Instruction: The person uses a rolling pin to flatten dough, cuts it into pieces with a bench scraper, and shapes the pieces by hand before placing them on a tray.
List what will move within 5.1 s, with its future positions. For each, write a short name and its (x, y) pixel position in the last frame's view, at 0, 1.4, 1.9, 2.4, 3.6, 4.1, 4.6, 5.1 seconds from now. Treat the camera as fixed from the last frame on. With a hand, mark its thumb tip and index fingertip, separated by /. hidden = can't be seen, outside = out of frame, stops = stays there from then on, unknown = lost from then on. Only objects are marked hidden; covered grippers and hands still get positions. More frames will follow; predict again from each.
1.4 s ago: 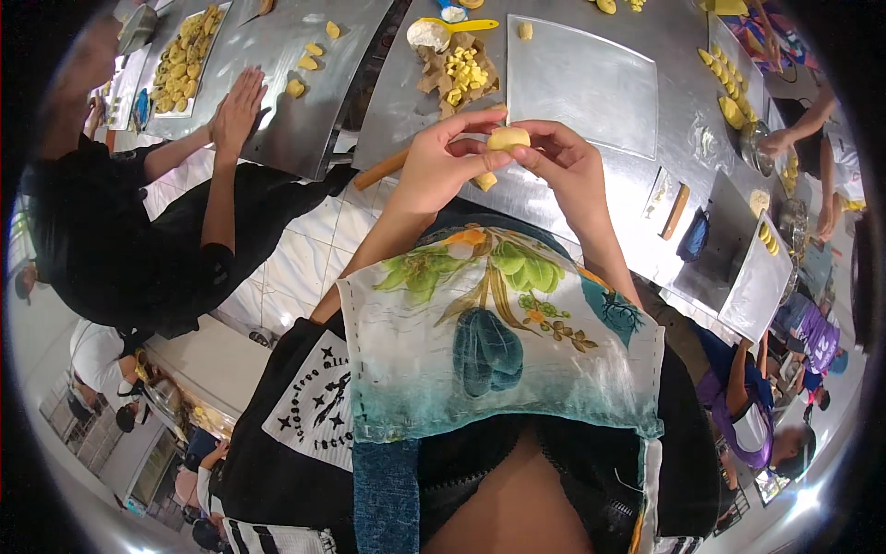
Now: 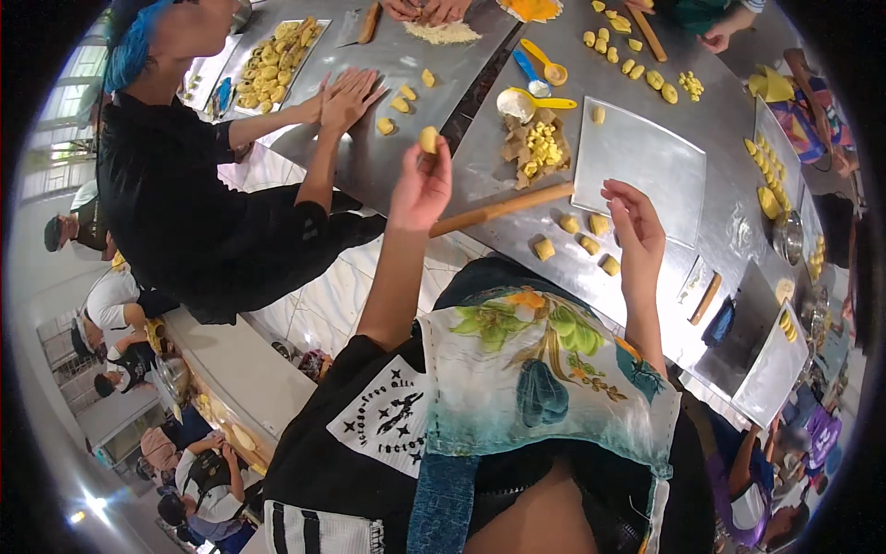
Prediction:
yellow dough piece: (429, 140) (409, 137) (547, 176) (612, 214) hidden hidden (624, 298) (644, 281)
left hand: (415, 142)/(431, 139) (406, 141)/(420, 138) (513, 167)/(527, 157) (595, 220)/(607, 197) (571, 226)/(579, 216) (554, 237)/(562, 229) (566, 222)/(571, 214) (551, 214)/(559, 207)
right hand: (613, 203)/(610, 187) (615, 211)/(611, 199) (614, 208)/(595, 195) (612, 232)/(622, 206) (629, 299)/(636, 282) (656, 226)/(686, 225) (621, 311)/(641, 289) (639, 283)/(643, 278)

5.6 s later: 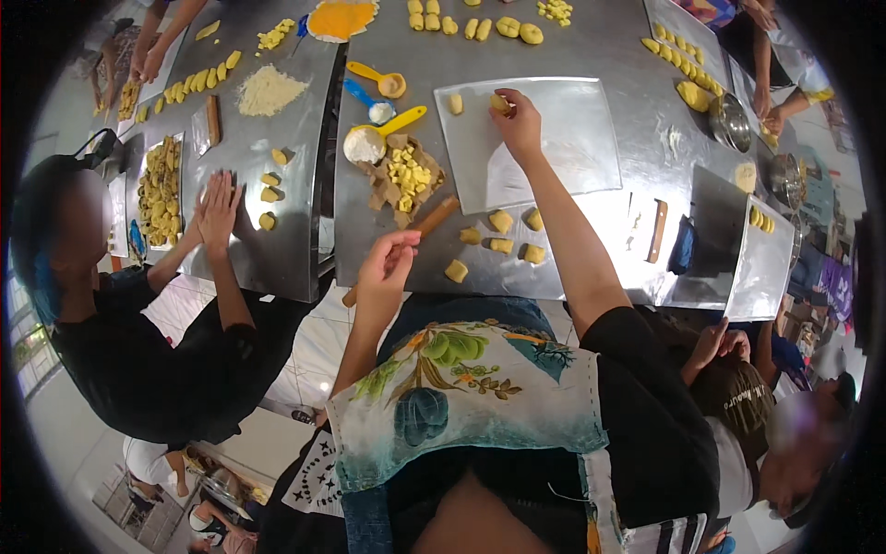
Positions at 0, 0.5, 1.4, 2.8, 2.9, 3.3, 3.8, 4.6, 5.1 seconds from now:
yellow dough piece: (498, 104) (488, 103) (479, 110) (494, 109) (492, 108) (502, 107) (399, 100) (310, 89) (317, 85)
left hand: (410, 249)/(415, 236) (402, 250)/(408, 237) (410, 261)/(416, 246) (411, 263)/(415, 250) (411, 266)/(415, 252) (414, 273)/(417, 260) (385, 296)/(386, 282) (326, 287)/(328, 275) (323, 286)/(325, 276)
right hand: (491, 113)/(499, 94) (487, 120)/(487, 94) (485, 120)/(475, 103) (499, 119)/(488, 99) (494, 121)/(484, 101) (497, 115)/(500, 93) (402, 110)/(400, 93) (314, 94)/(306, 82) (309, 88)/(311, 77)

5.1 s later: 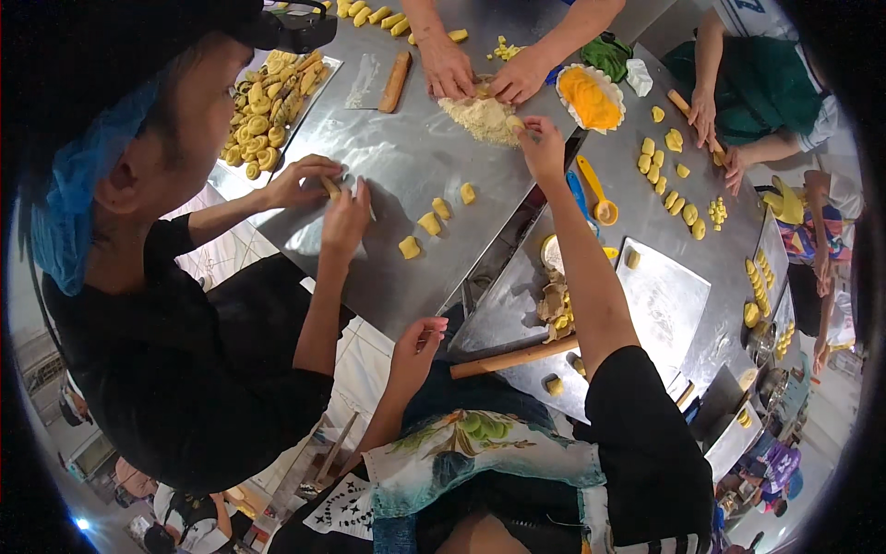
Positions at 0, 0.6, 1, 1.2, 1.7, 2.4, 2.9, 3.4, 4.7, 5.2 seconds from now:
yellow dough piece: (526, 132) (514, 129) (520, 124) (518, 120) (524, 118) (514, 124) (519, 120) (570, 135) (642, 260) (641, 258)
left hand: (437, 333)/(442, 323) (438, 336)/(442, 325) (436, 335)/(440, 325) (434, 334)/(439, 323) (432, 334)/(437, 322) (435, 335)/(440, 323) (430, 337)/(435, 327) (438, 331)/(443, 318) (527, 359)/(533, 349) (518, 357)/(524, 347)
right hand: (518, 129)/(526, 119) (518, 137)/(523, 127) (519, 132)/(527, 115) (518, 132)/(525, 113) (521, 123)/(531, 110) (513, 131)/(522, 120) (519, 126)/(527, 118) (576, 133)/(566, 134) (633, 268)/(651, 256) (637, 265)/(642, 250)

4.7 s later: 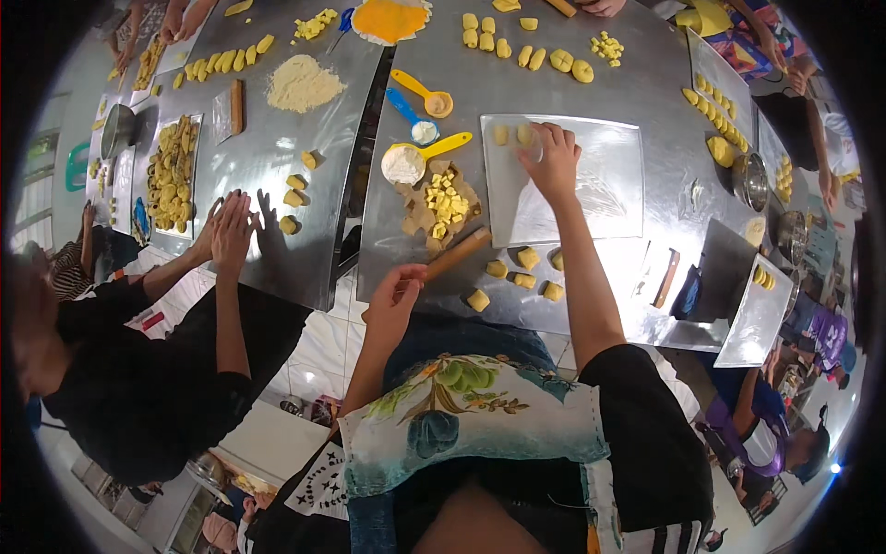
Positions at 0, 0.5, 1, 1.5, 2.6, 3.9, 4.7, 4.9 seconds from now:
yellow dough piece: (523, 134) (525, 133) (528, 134) (528, 134) (528, 134) (528, 134) (499, 225) (499, 224)
left hand: (417, 282)/(422, 270) (408, 284)/(413, 272) (401, 289)/(406, 276) (422, 284)/(427, 272) (487, 294)/(492, 282) (462, 291)/(478, 279) (419, 284)/(433, 270) (443, 290)/(456, 281)
right hand: (522, 148)/(538, 126) (530, 143)/(526, 125) (544, 134)/(545, 123) (586, 177)/(594, 182) (606, 242)/(630, 222) (567, 240)/(575, 220) (505, 220)/(522, 213) (505, 222)/(521, 211)

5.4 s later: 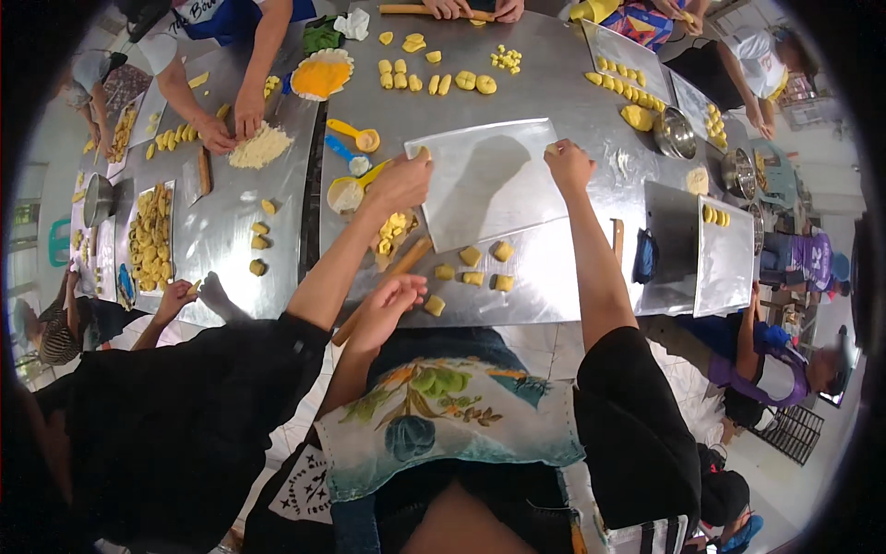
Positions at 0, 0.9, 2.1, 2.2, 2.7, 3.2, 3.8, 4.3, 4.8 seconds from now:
yellow dough piece: (552, 148) (545, 133) stops
yellow dough piece: (435, 305) (435, 305) (435, 305) (435, 305) (435, 305) (435, 305) (447, 296) (549, 280) hidden
left hand: (413, 290)/(422, 282) (421, 291)/(429, 284) (428, 298)/(437, 290) (435, 298)/(443, 290) (464, 277)/(469, 269) (432, 303)/(428, 283) (450, 304)/(443, 283) (488, 291)/(494, 281) (452, 305)/(462, 291)
right hand: (549, 155)/(554, 149) (544, 133)/(549, 129) (561, 208)/(560, 192) (582, 246)/(584, 231) (613, 363)/(615, 366) (587, 340)/(593, 333) (545, 302)/(547, 283) (542, 284)/(548, 268) (526, 275)/(540, 252)

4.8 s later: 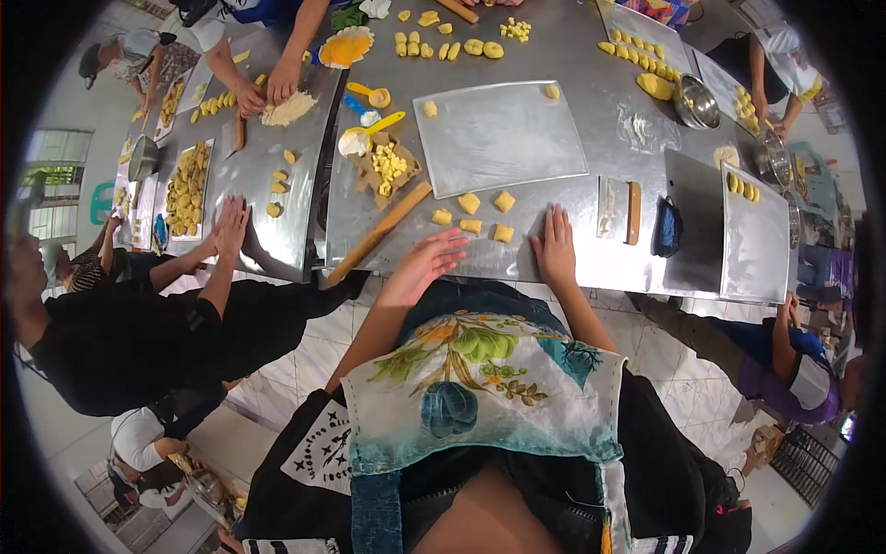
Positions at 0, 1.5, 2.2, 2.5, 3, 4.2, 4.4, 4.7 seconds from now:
wooden rolling pin: (379, 231) (379, 231) (379, 231) (382, 232) (390, 224) (408, 215) (408, 223) (388, 234)
left hand: (443, 241)/(458, 233) (453, 255)/(464, 254) (437, 260)/(449, 255) (375, 244)/(366, 230) (379, 250)/(369, 234) (391, 253)/(376, 237) (391, 261)/(376, 244) (375, 273)/(361, 258)
right hand: (536, 235)/(551, 211) (569, 178)/(601, 168) (566, 176)/(591, 158) (541, 212)/(566, 189) (578, 271)/(587, 257) (564, 265)/(568, 248) (552, 245)/(554, 226) (564, 235)/(572, 227)

